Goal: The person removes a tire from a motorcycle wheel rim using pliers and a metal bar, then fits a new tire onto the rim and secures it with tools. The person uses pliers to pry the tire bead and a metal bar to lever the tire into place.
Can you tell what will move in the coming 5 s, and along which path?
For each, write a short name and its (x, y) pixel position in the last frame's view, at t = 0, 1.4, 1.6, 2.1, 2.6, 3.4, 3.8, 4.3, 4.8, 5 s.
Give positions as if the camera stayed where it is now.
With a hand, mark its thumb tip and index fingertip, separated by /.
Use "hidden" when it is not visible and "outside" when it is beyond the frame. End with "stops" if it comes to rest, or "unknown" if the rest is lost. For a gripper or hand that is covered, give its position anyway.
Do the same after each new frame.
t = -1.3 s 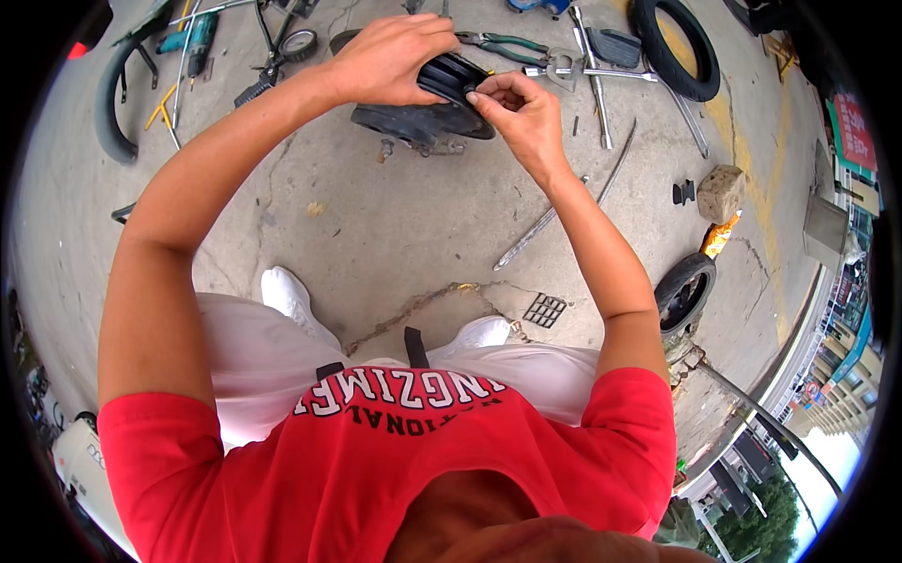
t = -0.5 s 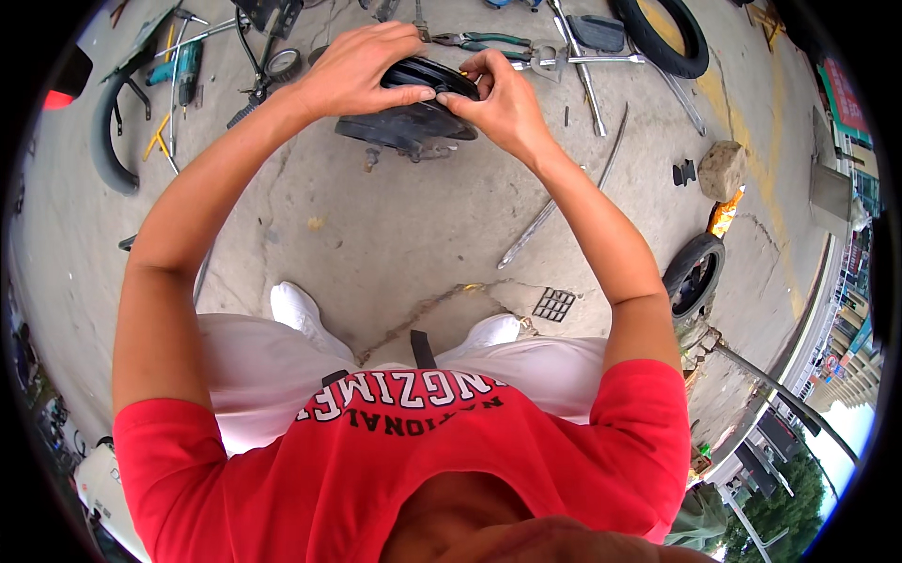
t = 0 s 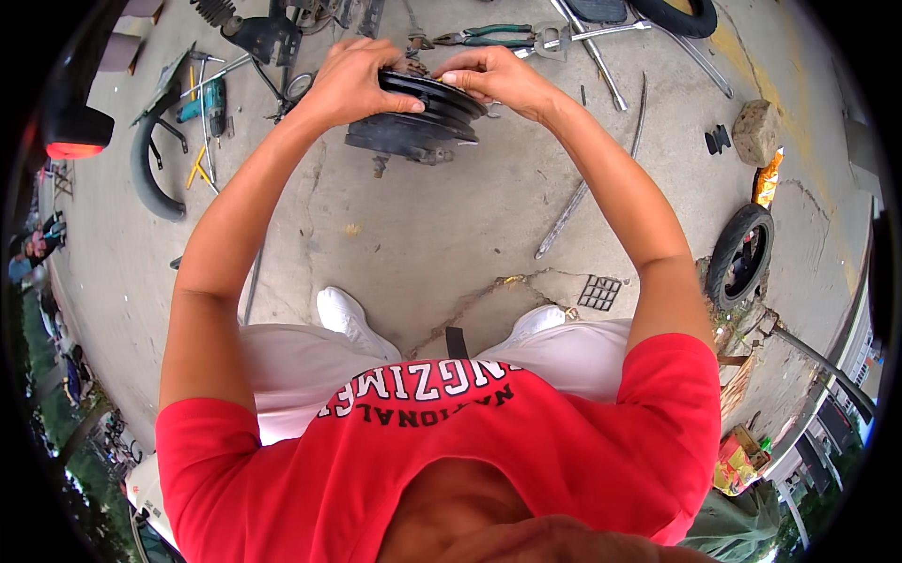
black wheel rim with hub motor: (419, 111) (423, 134) (417, 130) (413, 133) (410, 128) (416, 130) (412, 133) (401, 135) stops
green-handled pliers: (483, 35) (483, 35) (483, 35) (483, 35) (483, 35) (474, 39) (473, 40) (464, 120) (443, 109) (445, 109)
left hand: (413, 107)/(393, 72) (407, 132)/(391, 101) (397, 127)/(381, 95) (385, 137)/(366, 100) (391, 123)/(367, 92) (395, 142)/(364, 112) (394, 140)/(367, 111) (374, 145)/(350, 114) (371, 140)/(348, 106) (373, 137)/(352, 103)
right hand: (443, 84)/(436, 79) (416, 102)/(406, 100) (414, 96)/(402, 94) (395, 96)/(394, 102) (409, 89)/(400, 86) (496, 44)/(491, 25) (486, 57)/(504, 53) (506, 141)/(488, 125) (496, 126)/(467, 103) (497, 129)/(465, 104)

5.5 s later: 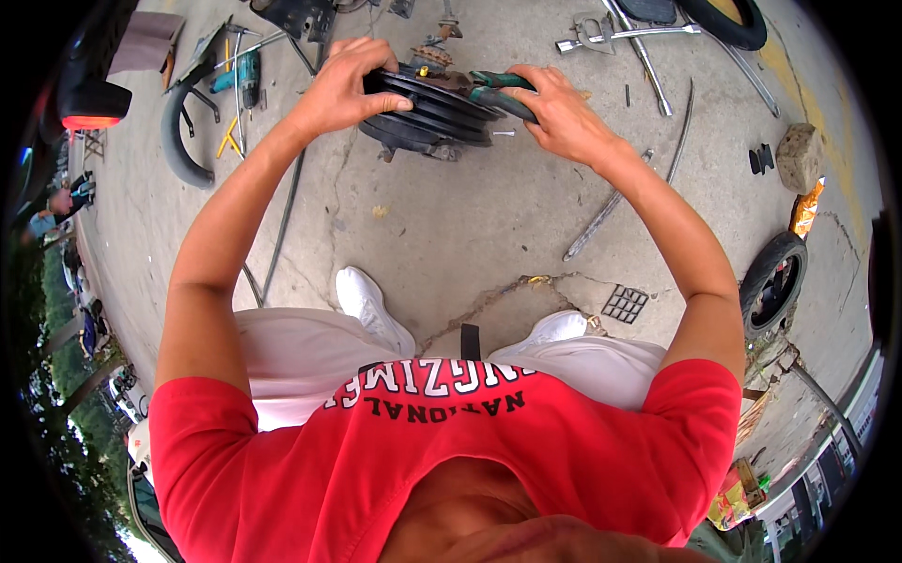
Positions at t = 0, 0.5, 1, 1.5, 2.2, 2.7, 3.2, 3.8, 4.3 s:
black wheel rim with hub motor: (430, 113) (429, 108) (434, 100) (433, 96) (437, 100) (436, 99) (436, 97) (456, 97) (456, 95)
green-handled pliers: (485, 90) (492, 89) (491, 74) (497, 74) (508, 81) (515, 80) (515, 73) (644, 114) (644, 114)
left hand: (406, 109)/(385, 73) (416, 100)/(399, 65) (420, 62)/(392, 54) (428, 53)/(398, 49) (433, 50)/(407, 44) (447, 48)/(418, 43) (436, 76)/(416, 48) (456, 76)/(434, 53) (451, 74)/(430, 53)
right hand: (531, 118)/(503, 89) (519, 112)/(500, 67) (517, 93)/(503, 54) (518, 99)/(508, 56) (525, 97)/(523, 57) (538, 106)/(540, 58) (552, 103)/(530, 51) (555, 52)/(568, 52) (449, 41)/(457, 62)

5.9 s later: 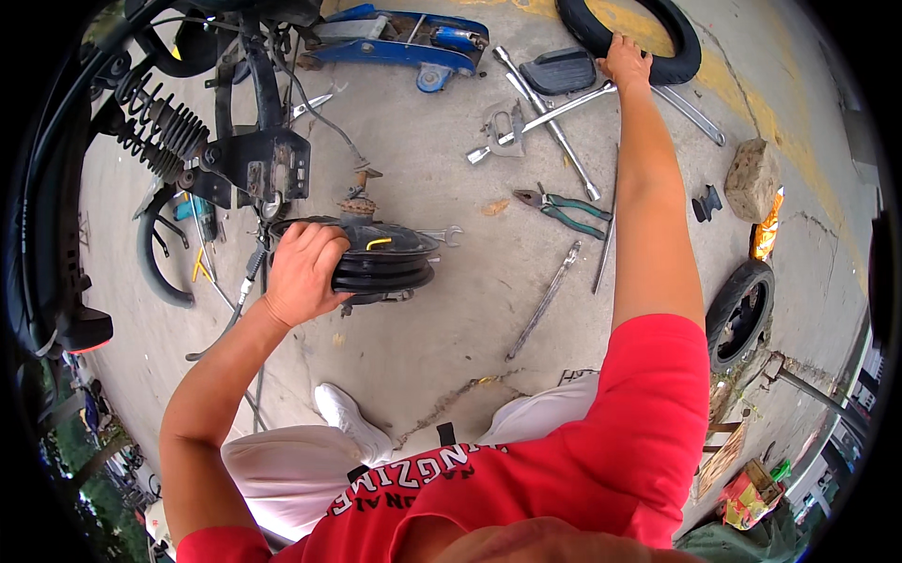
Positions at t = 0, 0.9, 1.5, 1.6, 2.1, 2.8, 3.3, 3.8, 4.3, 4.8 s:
black wheel rim with hub motor: (369, 259) (367, 267) (348, 276) (342, 286) (337, 289) (353, 286) (364, 242) (322, 262) (369, 253) (372, 268)
new black tire: (630, 31) (651, 223) (446, 434) (432, 442) (440, 303) (449, 340) (437, 359) (379, 340) (386, 354) (386, 354)
large silver open-end wrench: (441, 235) (441, 235) (441, 235) (441, 235) (441, 235) (441, 235) (441, 235) (441, 235) (441, 235) (441, 195)
left hand: (345, 289)/(347, 245) (352, 271)/(331, 233) (322, 275)/(303, 239) (311, 299)/(296, 265) (303, 308)/(293, 276) (348, 292)/(328, 257) (383, 207)/(362, 173) (361, 231)/(369, 190) (360, 254)/(360, 206) (354, 277)/(361, 232)
right hand: (604, 58)/(618, 35) (777, 105)/(741, 85) (535, 287)/(503, 285) (514, 291)/(480, 290) (488, 105)/(457, 120) (500, 162)/(465, 174) (520, 240)/(482, 249) (413, 322)/(425, 318) (470, 159)/(459, 142) (476, 178)/(470, 169)

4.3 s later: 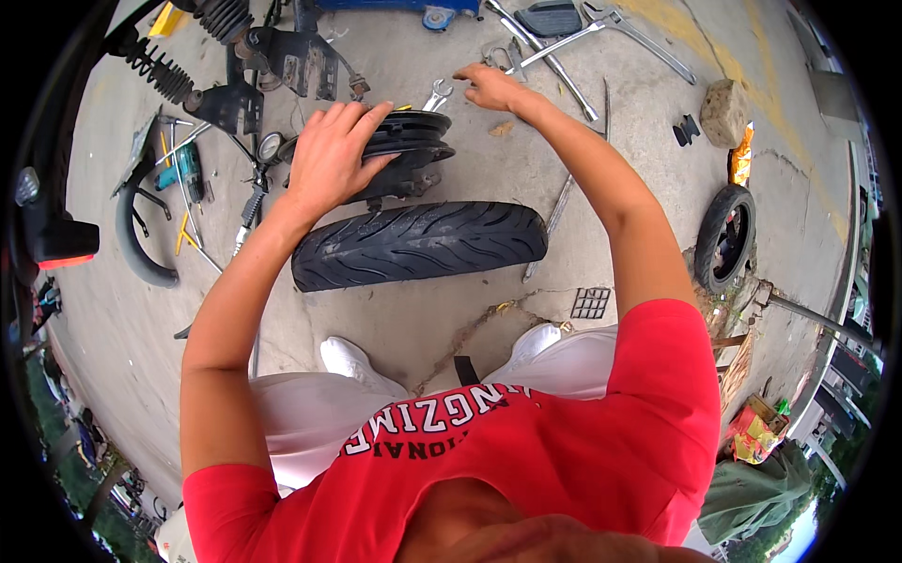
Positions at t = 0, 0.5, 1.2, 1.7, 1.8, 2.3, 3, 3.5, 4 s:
black wheel rim with hub motor: (393, 152) (398, 166) (300, 160) (334, 141) (332, 145) (393, 155) (387, 171) (404, 183) (408, 154)
new black tire: (420, 245) (420, 245) (406, 219) (423, 210) (403, 246) (529, 239) (587, 239) (570, 237) (544, 200)
large silver open-end wrench: (437, 96) (443, 122) (561, 93) (558, 109) stops
left hand: (382, 156)/(387, 103) (375, 181)/(390, 125) (390, 143)/(401, 102) (400, 94)/(405, 81) (402, 94)/(408, 72) (392, 141)/(379, 103) (374, 131)/(363, 85) (409, 143)/(398, 99) (413, 128)/(394, 86)
right hand: (468, 90)/(456, 76) (472, 111)/(465, 103) (567, 124)/(578, 123) (435, 214)/(427, 215) (412, 208)/(393, 220) (575, 167)/(544, 171) (582, 123)/(553, 137) (618, 142)/(586, 145) (611, 146)/(574, 145)

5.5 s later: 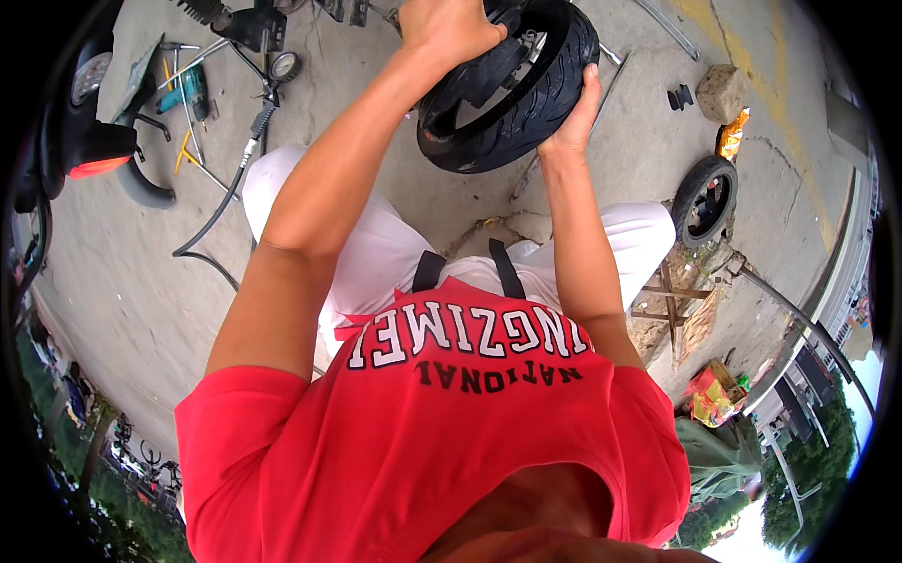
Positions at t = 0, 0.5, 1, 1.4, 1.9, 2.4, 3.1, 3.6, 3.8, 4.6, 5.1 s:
black wheel rim with hub motor: (479, 68) (477, 70) (425, 36) (426, 37) (478, 60) (475, 73) (459, 66) stops
new black tire: (510, 91) (503, 90) (461, 54) (463, 56) (459, 49) (459, 62) (444, 59) stops
left hand: (496, 22)/(464, 8) (506, 21)/(464, 3) outside outside (456, 14)/outside (467, 38)/(408, 12) (439, 32)/(364, 14) (447, 31)/(376, 14) (444, 30)/(370, 13) (447, 30)/(366, 16) (439, 27)/(376, 14)
right hand: (594, 67)/(557, 43) (576, 59)/(538, 33) (460, 16)/(471, 44) (512, 26)/(483, 36) outside/(506, 7) (490, 39)/(480, 39) (469, 42)/(466, 37) (462, 42)/(460, 35) (465, 40)/(462, 34) (471, 43)/(468, 41) (466, 37)/(464, 36)

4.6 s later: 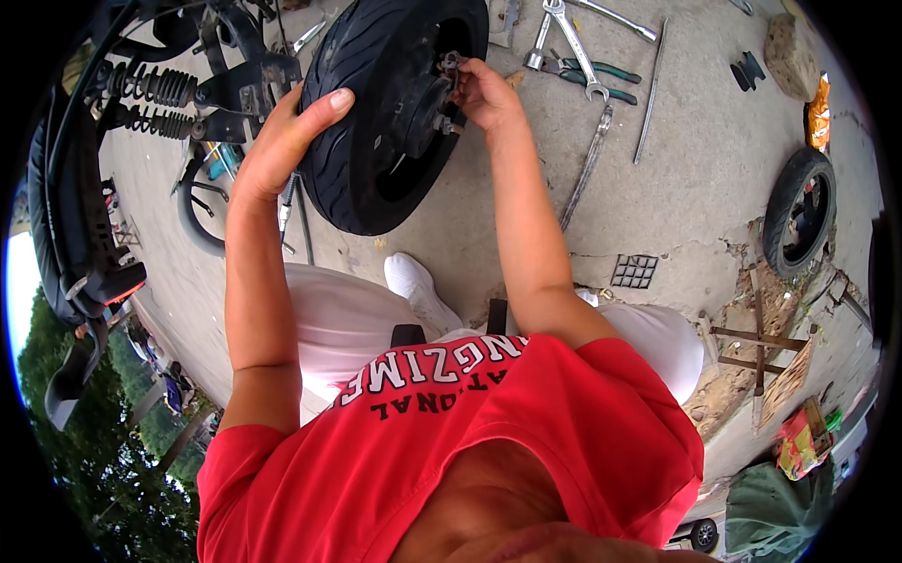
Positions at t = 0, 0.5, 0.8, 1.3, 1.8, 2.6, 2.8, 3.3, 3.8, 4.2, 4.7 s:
black wheel rim with hub motor: (417, 113) (417, 112) (418, 113) (419, 115) (417, 117) (415, 122) (417, 120) (414, 122) (416, 112) (352, 142) (391, 117)
new black tire: (393, 113) (393, 112) (395, 114) (393, 113) (391, 118) (393, 122) (396, 120) (395, 122) (393, 114) (382, 121) (457, 149)
small metal bushing: (451, 61) (451, 58) (453, 58) (454, 58) (451, 58) (453, 57) (454, 57) (441, 45) hidden hidden hidden
left hand: (338, 97)/(304, 89) (337, 93)/(308, 85) (335, 97)/(309, 87) (346, 93)/(302, 89) (351, 89)/(328, 85) (350, 104)/(299, 93) (351, 106)/(307, 93) (360, 111)/(324, 92) (353, 85)/(339, 83) (358, 76)/(349, 77) (379, 65)/(365, 76)
right hand: (460, 64)/(456, 62) (449, 58)/(448, 58) (436, 65)/(438, 60) (436, 65)/(437, 62) (447, 60)/(442, 62) (436, 70)/(447, 58) (433, 69)/(439, 56) (440, 43)/(442, 38) (540, 84)/(559, 80) (410, 25)/(386, 37) (558, 86)/(510, 65)

